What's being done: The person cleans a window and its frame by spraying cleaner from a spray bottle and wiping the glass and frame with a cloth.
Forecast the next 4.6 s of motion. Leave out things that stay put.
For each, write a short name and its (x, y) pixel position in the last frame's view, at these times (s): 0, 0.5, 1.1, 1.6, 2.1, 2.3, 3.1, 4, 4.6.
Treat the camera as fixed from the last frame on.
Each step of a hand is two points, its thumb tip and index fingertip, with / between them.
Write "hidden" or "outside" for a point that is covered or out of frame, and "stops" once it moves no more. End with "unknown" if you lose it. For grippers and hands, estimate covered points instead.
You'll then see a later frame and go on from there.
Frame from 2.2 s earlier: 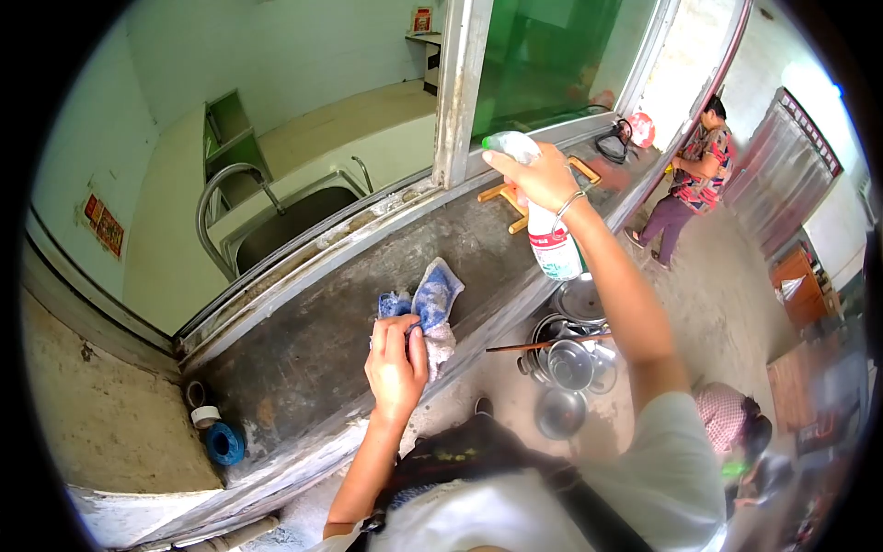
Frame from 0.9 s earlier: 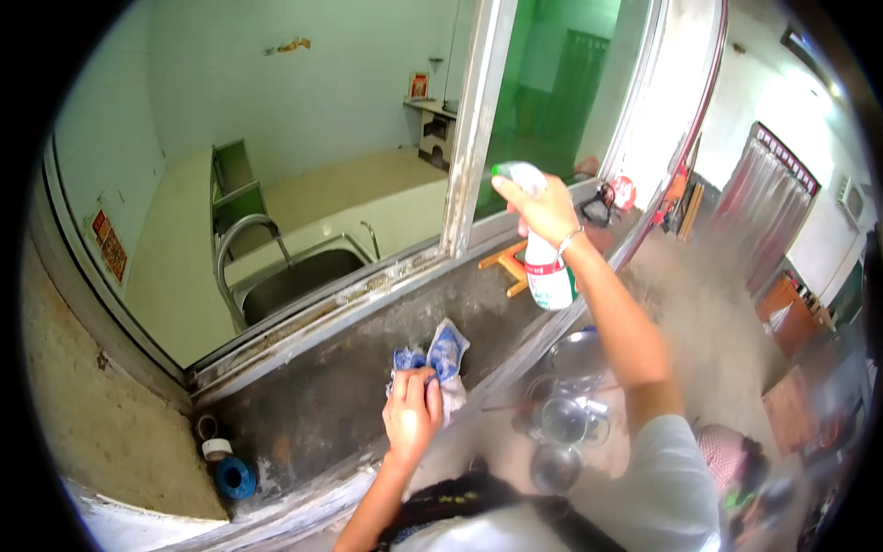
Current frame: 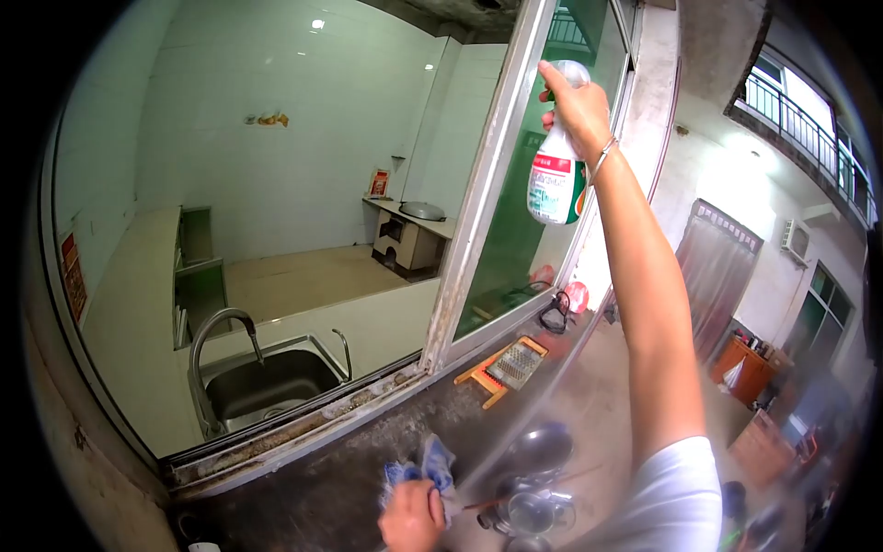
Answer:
white spray bottle with green nozzle: (557, 156) (581, 110) (595, 113) (571, 236) (533, 405) (543, 439) (577, 354) (590, 331) (590, 325)
blue and white cloth: (425, 472) (422, 472) (425, 473) (424, 472) (422, 470) (434, 469) (459, 443) stops
left hand: (435, 491)/(433, 486) (436, 498)/(430, 489) (435, 497)/(430, 489) (431, 490)/(429, 484) (432, 490)/(430, 483) (443, 492)/(435, 481) (455, 448)/(450, 444) (454, 441)/(445, 443) (451, 443)/(441, 445)
right hand: (539, 66)/(545, 94) (572, 15)/(577, 45) (589, 15)/(594, 39) (535, 141)/(543, 168) (511, 342)/(506, 334) (529, 392)/(520, 384) (545, 333)/(541, 331) (582, 298)/(580, 305) (580, 293)/(580, 300)

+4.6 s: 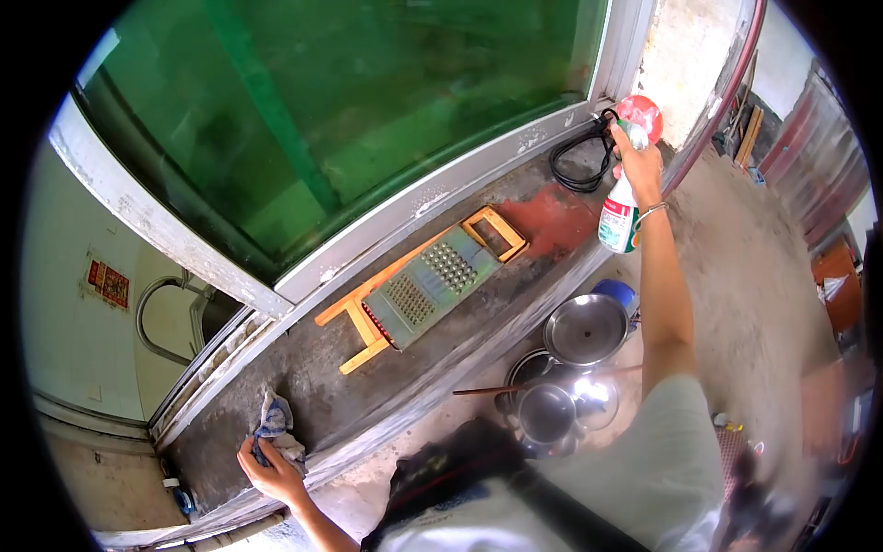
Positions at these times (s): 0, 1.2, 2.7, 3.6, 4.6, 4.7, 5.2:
white spray bottle with green nozzle: (622, 201) (630, 149) hidden (340, 397) (616, 144) (611, 146) (570, 168)
blue and white cloth: (276, 429) (273, 432) (201, 499) (152, 483) (228, 468) (228, 469) (218, 475)
left hand: (258, 438)/(253, 436) (250, 444)/(247, 443) (187, 492)/(185, 478) (139, 510)/(126, 482) (226, 473)/(220, 460) stops
right hand: (613, 126)/(618, 137) (633, 104)/(647, 90) (254, 459)/(252, 454) (285, 439)/(282, 434) (641, 112)/(667, 119) (639, 111)/(662, 116) (635, 113)/(680, 96)

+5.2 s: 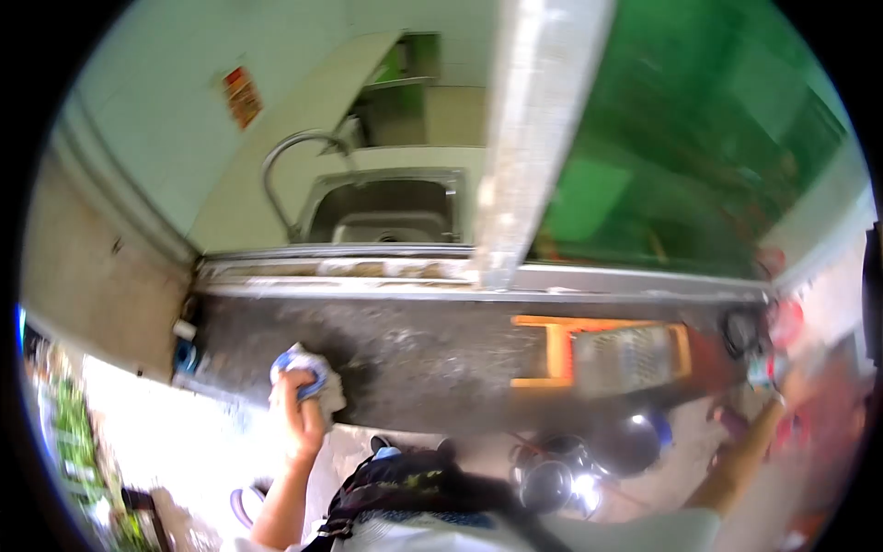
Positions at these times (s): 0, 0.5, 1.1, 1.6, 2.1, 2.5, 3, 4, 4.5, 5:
white spray bottle with green nozzle: (775, 370) (681, 453) (97, 343) (118, 311) (127, 308) (132, 297) (133, 281) (141, 299) (145, 258) (148, 253)
blue and white cloth: (310, 378) (244, 392) (119, 344) (127, 338) stops
left hand: (317, 384)/(323, 368) (229, 394)/(226, 379) (122, 352)/(115, 346) (130, 346)/(122, 341) stops
right hand: (817, 363)/(841, 377) (775, 384)/(777, 348) (138, 287)/(155, 276) (146, 267)/(167, 254) (148, 258)/(169, 250) (135, 254)/(152, 243) (126, 230)/(148, 223) (148, 258)/(165, 243) (131, 210)/(154, 202) (140, 204)/(160, 205)

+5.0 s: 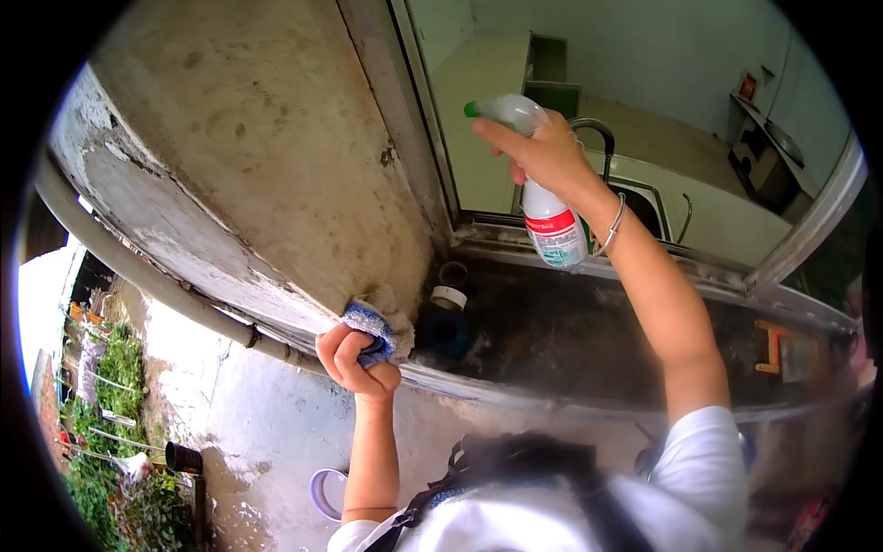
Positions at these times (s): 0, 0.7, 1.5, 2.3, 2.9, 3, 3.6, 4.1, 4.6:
white spray bottle with green nozzle: (548, 204) (535, 161) (521, 125) hidden hidden hidden hidden hidden outside
blue and white cloth: (377, 331) (379, 333) (379, 331) (379, 335) (402, 317) (398, 321) (370, 341) (375, 336) (377, 333)
left hand: (372, 346)/(364, 331) (368, 339)/(364, 334) (373, 345)/(366, 334) (374, 346)/(367, 338) (401, 325)/(392, 316) (402, 328)/(388, 320) (370, 351)/(362, 342) (370, 349)/(364, 339) (373, 344)/(366, 335)
right hand: (478, 127)/(494, 143) (452, 68)/(468, 81) (409, 37)/(446, 52) unknown

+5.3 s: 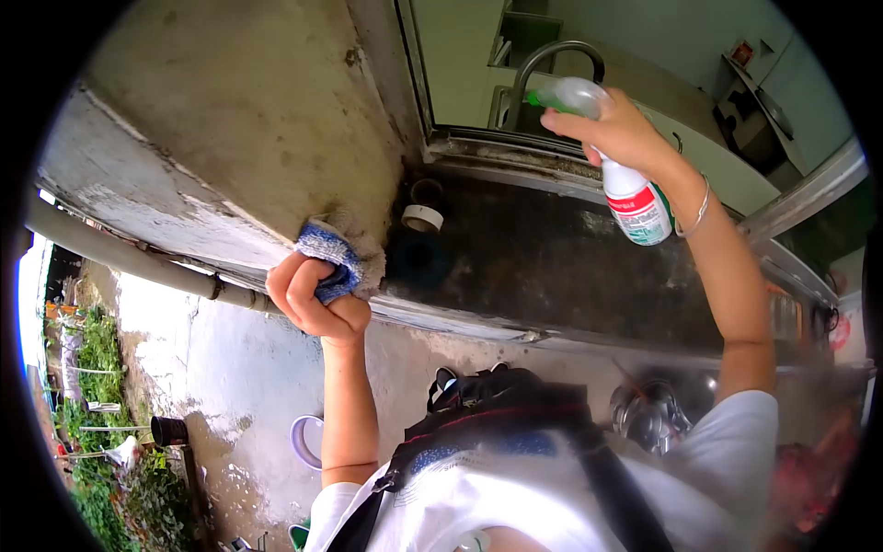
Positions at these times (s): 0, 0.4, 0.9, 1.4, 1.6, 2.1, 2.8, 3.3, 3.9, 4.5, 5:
white spray bottle with green nozzle: (626, 182) (629, 199) (662, 228) (751, 296) (763, 317) (737, 384) (766, 429) (748, 448) (743, 456) (757, 431) (766, 458)
blue and white cloth: (339, 259) (334, 259) (335, 259) (343, 257) (341, 256) (410, 303) (811, 228) (801, 224) (764, 194) (582, 142) (840, 289)
green glass sliding window pane: (832, 246) (832, 246) (832, 246) (832, 246) (832, 246) (832, 246) (850, 265) (843, 246) (814, 179) (709, 110) (848, 192)
left hand: (331, 278)/(321, 256) (331, 278)/(320, 256) (326, 279)/(316, 258) (318, 291)/(306, 260) (313, 292)/(303, 261) (363, 291)/(366, 237) (816, 225)/(817, 166) (818, 216)/(808, 177) (782, 177)/(772, 144) (600, 86)/(577, 58) (858, 269)/(863, 259)
right hand: (541, 117)/(552, 115) (548, 142)/(574, 140) (593, 178)/(605, 168) (725, 218)/(736, 226) (753, 240)/(761, 252) (765, 332)/(765, 318) (785, 408)/(783, 400) (769, 431)/(770, 425) (766, 435)/(765, 431) (785, 412)/(783, 407) (784, 450)/(782, 447)

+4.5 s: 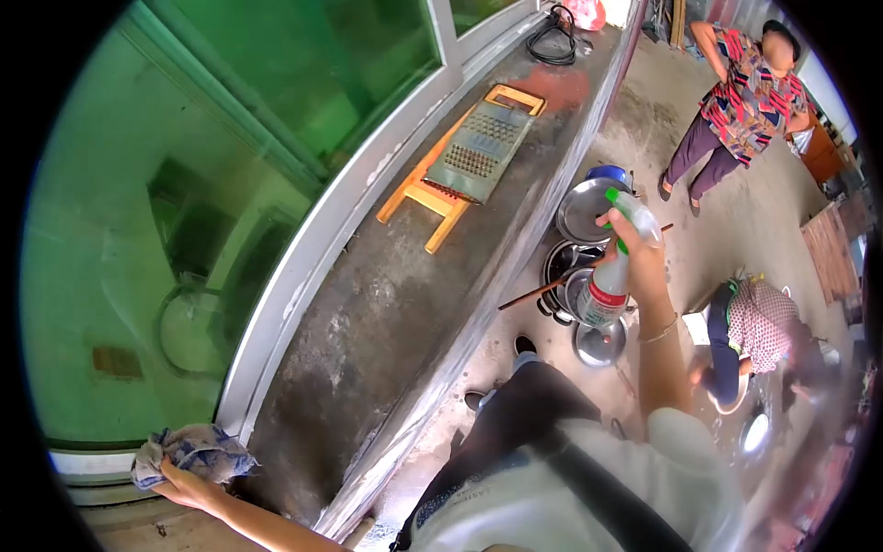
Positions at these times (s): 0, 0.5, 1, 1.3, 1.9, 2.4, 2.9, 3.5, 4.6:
white spray bottle with green nozzle: (610, 276) (680, 223) (705, 291) (691, 289) (683, 289) (686, 279) (685, 266) (679, 287) (668, 265)
blue and white cloth: (197, 454) (391, 72) outside outside outside (511, 11) (484, 45) (516, 23) (504, 22)
green glass sliding window pane: (207, 207) (245, 33) stops
green glass sliding window pane: (483, 14) (483, 14) (483, 14) outside outside outside outside hidden hidden
left hand: (158, 452)/(146, 442) (345, 21)/(329, 4) outside outside outside outside outside outside outside
right hand: (613, 210)/(607, 198) (687, 182)/(682, 179) (718, 258)/(715, 261) (703, 261)/(700, 264) (692, 260)/(689, 263) (696, 247)/(694, 252) (693, 234)/(690, 237) (687, 256)/(686, 262) (675, 239)/(674, 247)

